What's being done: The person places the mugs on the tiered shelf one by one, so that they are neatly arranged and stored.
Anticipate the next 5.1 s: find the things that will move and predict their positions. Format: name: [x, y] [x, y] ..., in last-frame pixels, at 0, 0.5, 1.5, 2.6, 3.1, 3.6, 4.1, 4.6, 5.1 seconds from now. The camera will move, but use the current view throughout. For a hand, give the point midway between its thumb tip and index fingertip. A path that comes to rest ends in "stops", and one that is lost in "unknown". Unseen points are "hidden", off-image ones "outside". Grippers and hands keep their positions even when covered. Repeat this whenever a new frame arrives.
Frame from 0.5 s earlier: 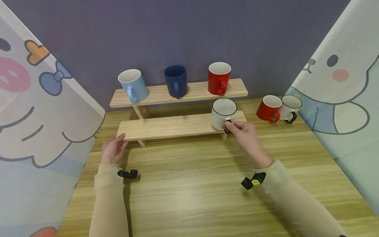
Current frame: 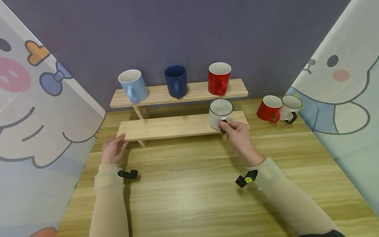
right hand: [221, 123] [222, 124] [231, 122] [278, 109] [288, 108] [284, 111] [279, 113] stops

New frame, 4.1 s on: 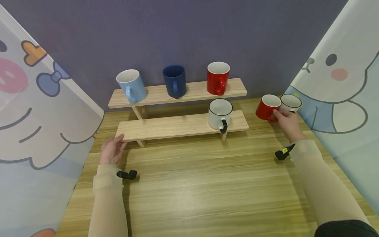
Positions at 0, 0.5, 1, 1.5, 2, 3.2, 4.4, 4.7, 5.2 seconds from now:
red mug with white interior: [268, 107] [268, 107] [268, 107] [268, 108] [271, 107] [262, 117] [224, 143] [209, 143] [188, 140]
right hand: [278, 112] [277, 112] [276, 112] [275, 112] [279, 112] [283, 126] [244, 150] [228, 150] [202, 149]

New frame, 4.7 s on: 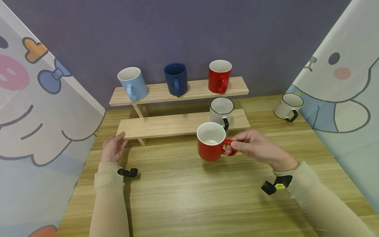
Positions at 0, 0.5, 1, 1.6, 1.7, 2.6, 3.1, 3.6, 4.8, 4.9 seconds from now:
red mug with white interior: [211, 141] [190, 138] [180, 126] [181, 116] stops
right hand: [229, 149] [203, 148] [184, 136] [178, 125] [178, 124] [176, 125] [175, 125] [177, 126] [211, 124] [216, 122]

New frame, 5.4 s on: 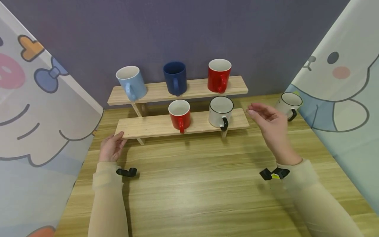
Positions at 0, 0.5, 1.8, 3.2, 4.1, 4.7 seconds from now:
white mug with black rim and handle: [288, 105] [288, 105] [288, 105] [288, 106] [284, 105] [271, 117]
right hand: [253, 108] [279, 102] [295, 111] [294, 109] [298, 112] [295, 123]

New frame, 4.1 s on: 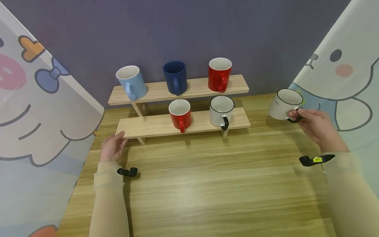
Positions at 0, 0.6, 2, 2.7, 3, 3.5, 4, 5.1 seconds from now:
white mug with black rim and handle: [285, 104] [272, 116] [224, 145] [184, 147] [171, 143] [152, 137] [140, 127] [137, 118]
right hand: [300, 111] [296, 122] [248, 149] [203, 152] [186, 150] [158, 148] [134, 140] [126, 132]

